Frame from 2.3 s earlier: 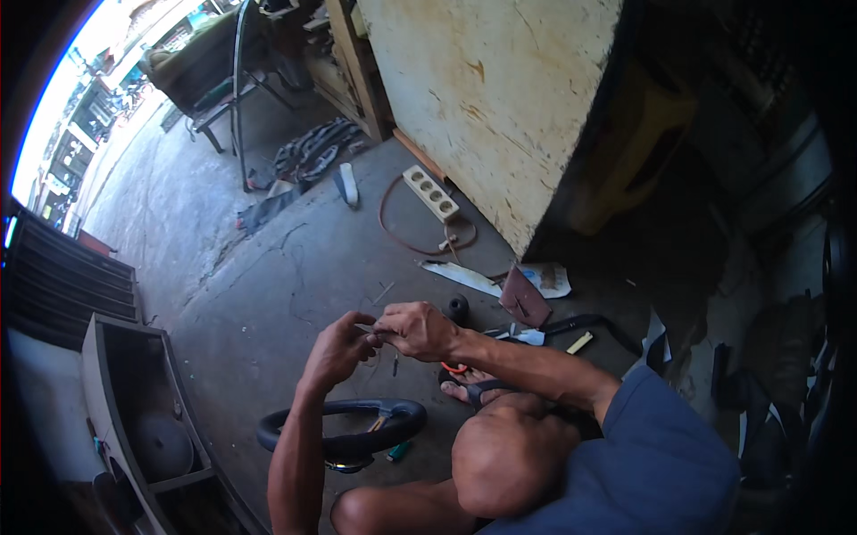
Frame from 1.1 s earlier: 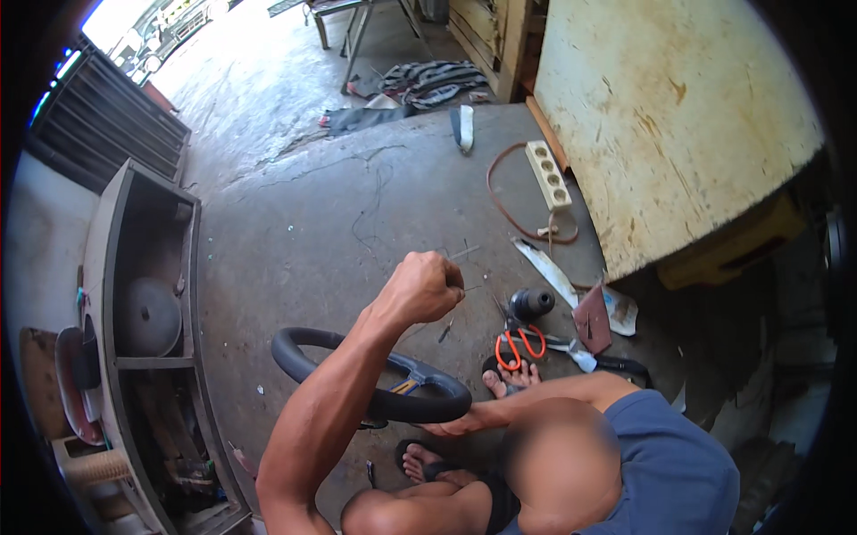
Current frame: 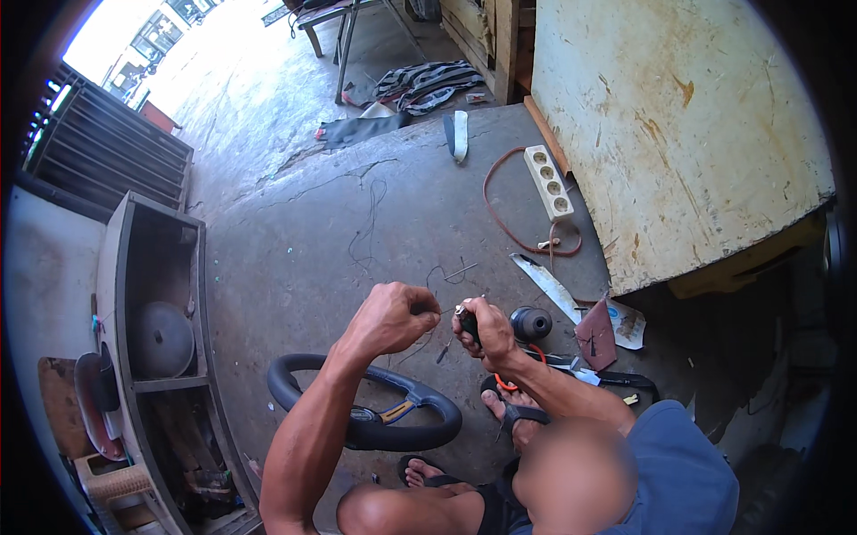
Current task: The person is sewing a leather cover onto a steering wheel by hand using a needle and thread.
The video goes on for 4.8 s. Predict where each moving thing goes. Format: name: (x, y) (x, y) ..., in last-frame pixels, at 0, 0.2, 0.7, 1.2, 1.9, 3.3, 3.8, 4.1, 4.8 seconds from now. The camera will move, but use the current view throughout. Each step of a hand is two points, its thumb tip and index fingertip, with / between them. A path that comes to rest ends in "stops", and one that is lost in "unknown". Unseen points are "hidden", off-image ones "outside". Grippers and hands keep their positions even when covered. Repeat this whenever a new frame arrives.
teal lighter: (467, 322) (473, 311) (470, 321) (471, 362) stops
sewing needle: (462, 270) (462, 270) (462, 270) (456, 270) hidden (399, 305) (388, 280) stops
black sewing thread: (434, 318) (435, 320) (428, 315) (430, 308) (426, 306) (397, 334) (397, 311) stops
left hand: (434, 317)/(429, 311) (434, 318)/(430, 311) (422, 308)/(420, 302) (412, 295)/(410, 288) (393, 294)/(390, 285) (379, 293)/(375, 287) (383, 283)/(382, 285) (389, 277)/(387, 280) (389, 279)/(389, 282)
right hand: (469, 298)/(457, 328) (462, 295)/(454, 310) (458, 319)/(465, 314) (461, 269)/(461, 271) (390, 346)/(392, 344) (407, 316)/(404, 314) (402, 281)/(399, 274) stops

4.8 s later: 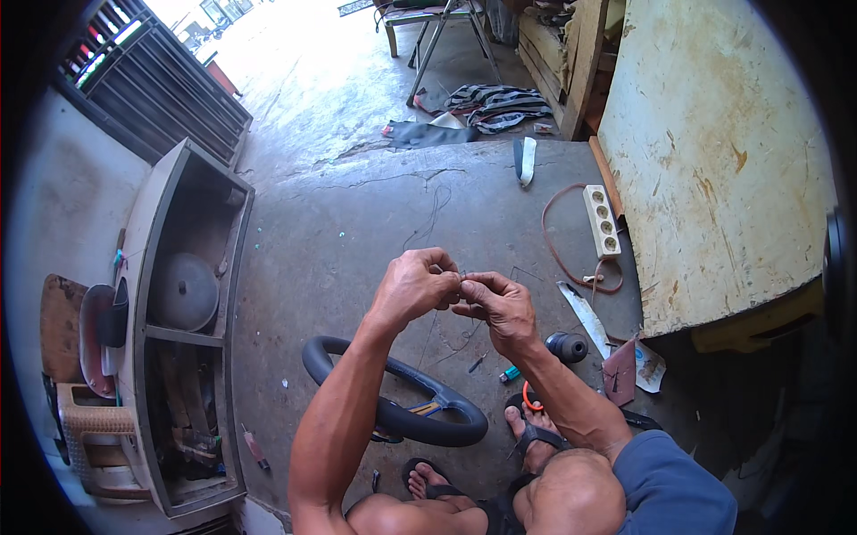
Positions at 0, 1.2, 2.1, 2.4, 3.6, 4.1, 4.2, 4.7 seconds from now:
sewing needle: (462, 277) (463, 284) (461, 323) (457, 322) (454, 316) (458, 312) stops
black sewing thread: (459, 308) (462, 312) (451, 329) (450, 339) (452, 335) stops
left hand: (455, 278)/(452, 280) (458, 282)/(455, 280) (427, 286)/(430, 289) (442, 323)/(441, 322) (446, 315)/(440, 294) (451, 308)/(443, 290) (450, 305)/(441, 285) (452, 303)/(441, 279)
right hand: (470, 282)/(461, 280) (467, 287)/(458, 285) (467, 322)/(465, 321) (464, 324)/(460, 325) (462, 318)/(453, 321) (466, 309)/(457, 311) unknown

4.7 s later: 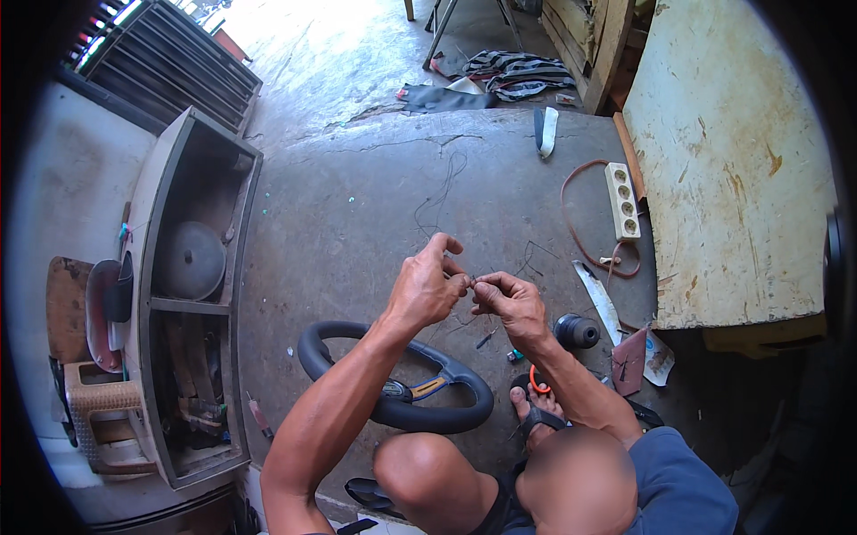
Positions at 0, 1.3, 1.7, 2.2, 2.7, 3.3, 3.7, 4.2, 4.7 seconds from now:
black sewing thread: (466, 309) (466, 308) (466, 309) (467, 309) (463, 289) (460, 303) (466, 295) (463, 301) (463, 301)
left hand: (463, 278)/(453, 251) (463, 279)/(455, 256) (466, 282)/(460, 266) (466, 281)/(465, 274) (447, 250)/(446, 253) (446, 282)/(446, 278) (457, 271)/(456, 264) (462, 272)/(462, 258) (460, 276)/(452, 253)

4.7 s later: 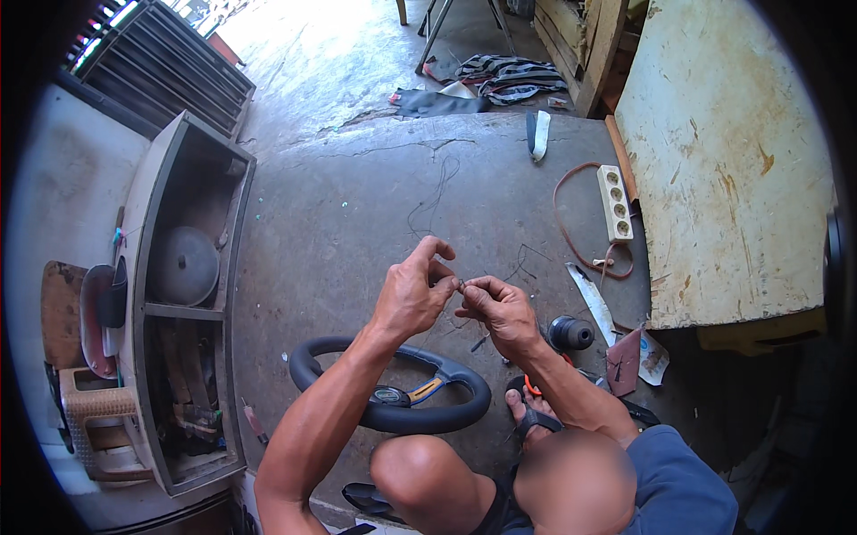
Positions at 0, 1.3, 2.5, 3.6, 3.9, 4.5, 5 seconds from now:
black leather-covered steering wheel: (390, 388) (390, 388) (390, 388) (390, 388) (390, 388) (402, 395) (387, 429)
sewing needle: (462, 285) (462, 284) (457, 289) (461, 297) (478, 305) (524, 302) (479, 352)
black sewing thread: (457, 305) (456, 305) (454, 306) (455, 299) (465, 316) (490, 298) (476, 308)
left hand: (454, 280)/(445, 257) (454, 281)/(445, 261) (454, 283)/(449, 268) (432, 256)/(433, 259) (430, 257)/(432, 254) (304, 404)/(349, 415) (327, 427)/(353, 435)
right hand: (471, 286)/(459, 290) (471, 287)/(461, 290) (464, 293)/(458, 291) (467, 301)/(467, 296) (486, 309)/(484, 303) (525, 306)/(523, 308) (485, 354)/(480, 348)

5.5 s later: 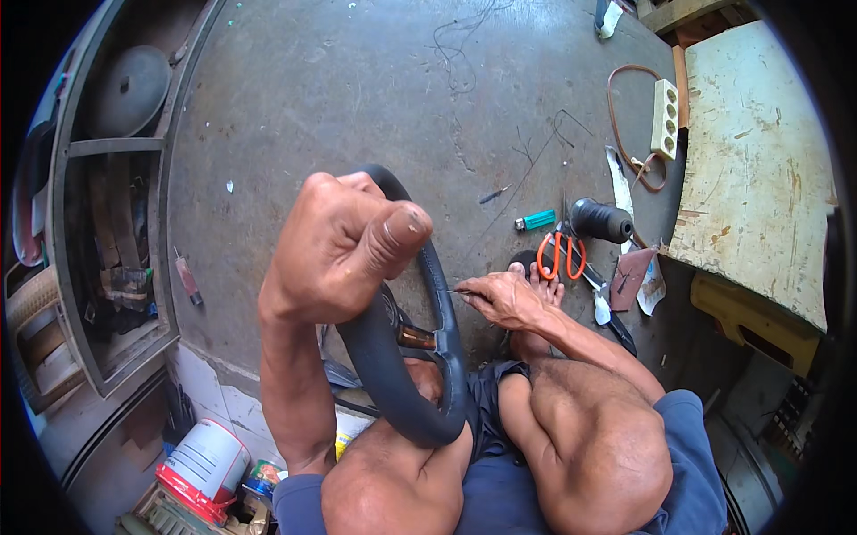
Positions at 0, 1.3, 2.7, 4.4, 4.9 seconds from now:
black leather-covered steering wheel: (399, 318) (397, 310) (388, 291) (384, 317) (368, 322)
black sewing thread: (509, 198) (507, 201) (507, 207) (501, 207) (495, 214)
left hand: (432, 225)/(381, 268) (467, 233)/(409, 258) (371, 234)/(342, 261) (414, 300)/(413, 295) (422, 302)/(419, 295)
right hand: (473, 299)/(462, 286) (459, 301)/(453, 293) (456, 298)/(461, 291) (471, 396)/(417, 394) (451, 283)/(443, 264)

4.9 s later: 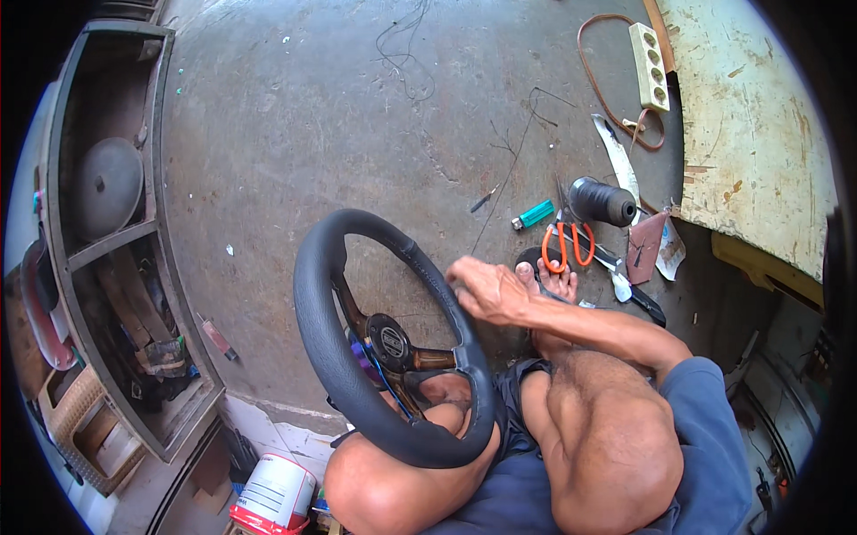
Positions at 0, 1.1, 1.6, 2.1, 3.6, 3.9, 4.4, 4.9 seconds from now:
black sewing thread: (490, 214) (535, 259) (502, 280) (467, 254) (411, 301) stops
left hand: (437, 318)/(433, 310) (322, 335)/(329, 329) (431, 327)/(434, 324) (434, 318)/(437, 315) (537, 386)/(539, 382) (541, 388)/(543, 384) (517, 373)/(520, 369) (443, 318)/(447, 314)
right hand: (459, 297)/(448, 279) (641, 163)/(637, 155) (563, 204)/(546, 191) (455, 349)/(428, 346) (498, 325)/(486, 320) (498, 324)/(486, 318) (477, 334)/(479, 315) (474, 337)/(475, 317)

